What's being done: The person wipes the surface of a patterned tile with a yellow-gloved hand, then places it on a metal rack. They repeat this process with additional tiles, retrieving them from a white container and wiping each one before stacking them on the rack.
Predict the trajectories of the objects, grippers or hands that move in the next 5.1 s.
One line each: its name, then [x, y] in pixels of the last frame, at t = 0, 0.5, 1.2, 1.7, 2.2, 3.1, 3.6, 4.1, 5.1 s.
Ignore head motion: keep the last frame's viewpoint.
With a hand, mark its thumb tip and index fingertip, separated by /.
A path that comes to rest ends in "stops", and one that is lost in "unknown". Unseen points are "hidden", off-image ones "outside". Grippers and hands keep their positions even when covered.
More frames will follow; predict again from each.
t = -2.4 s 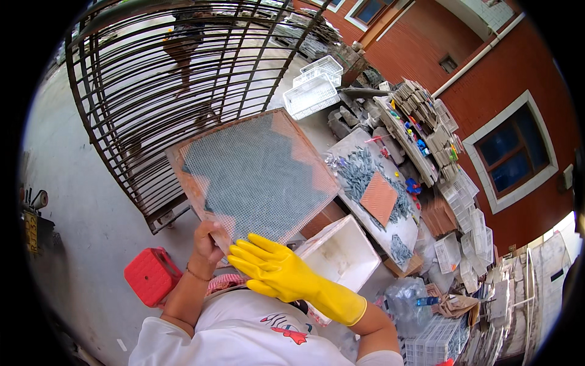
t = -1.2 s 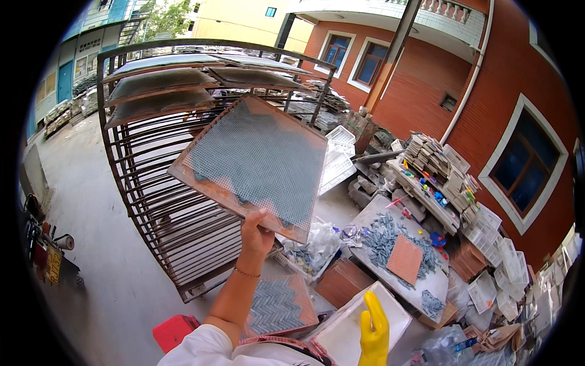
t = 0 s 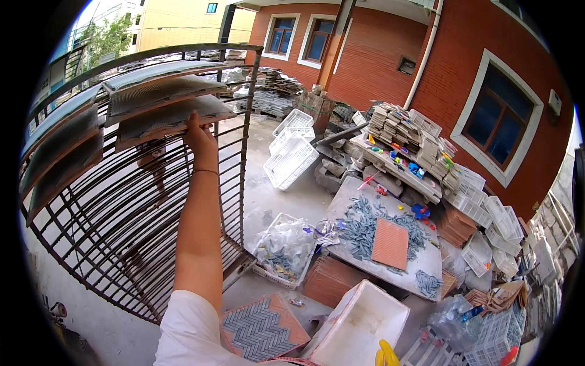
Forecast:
metal tweezers: hidden hidden [178, 128] [180, 142] [231, 253] [339, 354] [338, 341] [343, 341] outside
left hand: [192, 111]/[188, 112] [191, 106]/[184, 110] [191, 124]/[195, 129] [190, 162]/[189, 149] [231, 257]/[231, 262] [335, 355]/[332, 361] [336, 342]/[333, 347] [342, 344]/[340, 348] outside
right hand: [376, 341]/[378, 332] [371, 343]/[373, 335] [366, 349]/[368, 342] [357, 357]/[358, 350] outside/[345, 360] outside/[373, 363] [381, 358]/[377, 354] [385, 322]/[383, 319] [349, 356]/[345, 354]

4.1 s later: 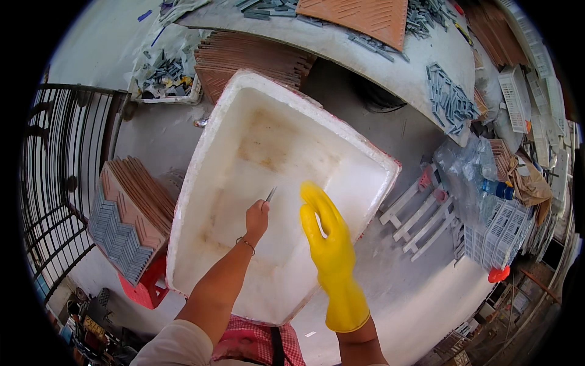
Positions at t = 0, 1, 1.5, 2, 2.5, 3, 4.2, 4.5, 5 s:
metal tweezers: [271, 195] [287, 267] [228, 314] [208, 316] [193, 316] [180, 316] [157, 304] [154, 299] [156, 297]
white mesh sheet: hidden [260, 226] [266, 250] [191, 270] [148, 221] [150, 218] [140, 228] [149, 224] [156, 219]
left hand: [267, 202]/[266, 209] [278, 272]/[275, 275] [221, 320]/[222, 315] [152, 314]/[158, 315] [170, 328]/[177, 332] [181, 324]/[188, 328] [158, 313]/[165, 317] [155, 308]/[162, 313] [157, 307]/[163, 312]
right hand: [313, 213]/[314, 195] [280, 227]/[275, 221] [303, 274]/[296, 249] [208, 317]/[195, 294] [144, 215]/[143, 212] [143, 210]/[143, 211] [124, 215]/[131, 213] [134, 204]/[149, 202] [145, 199]/[158, 188]

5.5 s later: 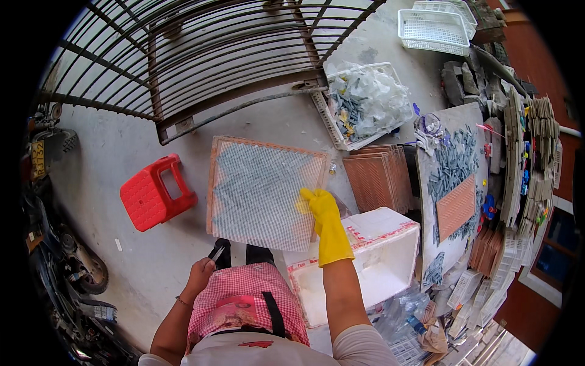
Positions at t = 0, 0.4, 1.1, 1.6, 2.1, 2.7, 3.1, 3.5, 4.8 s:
metal tweezers: [217, 253] [217, 255] [222, 177] [227, 167] [194, 195] [209, 222] [209, 218] [216, 217] [213, 244]
white mesh sheet: [267, 194] [268, 190] [263, 186] stops
left hand: [212, 262]/[212, 270] [213, 262]/[213, 270] [222, 183]/[218, 186] [220, 174]/[217, 176] [196, 205]/[197, 209] [210, 226]/[211, 224] [209, 222]/[209, 221] [209, 222]/[209, 221] [211, 250]/[212, 254]
right hand: [305, 192]/[309, 192] [329, 181]/[335, 183] [273, 185]/[283, 164] stops

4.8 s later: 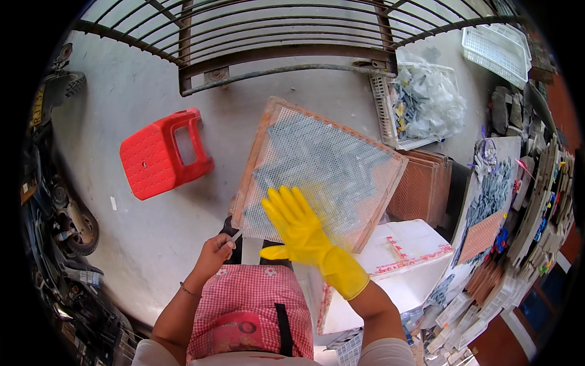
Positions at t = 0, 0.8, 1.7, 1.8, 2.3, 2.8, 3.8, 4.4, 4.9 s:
metal tweezers: [235, 237] [238, 236] [225, 236] [210, 245] [199, 237] [196, 231] [206, 234] [205, 181] [216, 178]
left hand: [231, 244]/[232, 249] [234, 243]/[234, 250] [217, 246]/[218, 252] [208, 249]/[209, 255] [194, 245]/[196, 252] [191, 240]/[193, 246] [199, 244]/[200, 251] [214, 186]/[215, 183] [224, 190]/[226, 177]
right hand: [270, 246]/[272, 204] [263, 233]/[259, 218] [325, 179]/[352, 160] [317, 141]/[350, 127] [315, 142]/[344, 125] [348, 136]/[380, 127] [324, 180]/[342, 152] [322, 190]/[339, 162] [248, 163]/[266, 134]

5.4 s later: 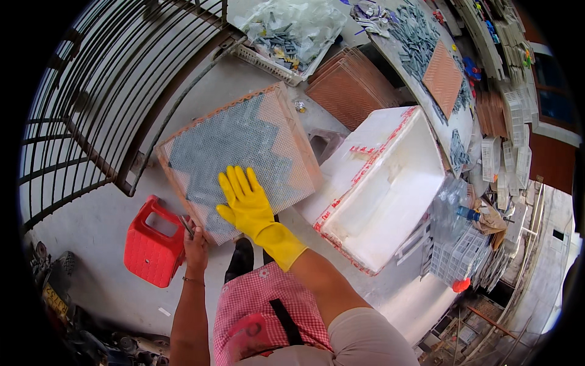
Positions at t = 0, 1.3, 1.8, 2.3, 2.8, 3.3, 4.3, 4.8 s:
metal tweezers: [186, 226] [186, 226] [185, 229] [188, 227] [197, 230] [201, 227] [199, 226] [190, 228]
left hand: [199, 227]/[195, 217] [197, 229]/[194, 218] [197, 228]/[194, 218] [200, 227]/[196, 218] [206, 229]/[203, 220] [209, 225]/[207, 218] [209, 226]/[207, 216] [200, 229]/[203, 222]
right hand: [221, 207]/[224, 176] [237, 162]/[252, 136] [221, 155]/[238, 129] [204, 201]/[203, 173] [223, 206]/[218, 181] [211, 206]/[198, 187] [248, 192]/[239, 171] [236, 241]/[231, 228]

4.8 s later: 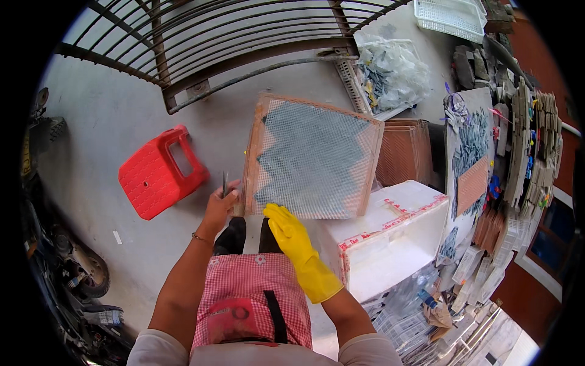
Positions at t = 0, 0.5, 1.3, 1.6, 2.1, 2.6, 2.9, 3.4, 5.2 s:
metal tweezers: [225, 184] [178, 216] [162, 201] [172, 210] [181, 218] [179, 216] [187, 224] [181, 215] [184, 239]
left hand: [236, 191]/[239, 186] [189, 221]/[191, 224] [171, 204]/[170, 207] [180, 216]/[179, 219] [188, 228]/[189, 230] [187, 225]/[187, 227] [195, 234]/[195, 236] [187, 229]/[189, 230] [191, 247]/[194, 249]
right hand: [272, 222]/[273, 208] [309, 196]/[311, 194] [299, 177]/[329, 162] [248, 175]/[268, 155] [306, 186]/[329, 169] [302, 169]/[316, 145] [309, 193]/[336, 180] [305, 196]/[333, 188] [315, 161]/[336, 143]

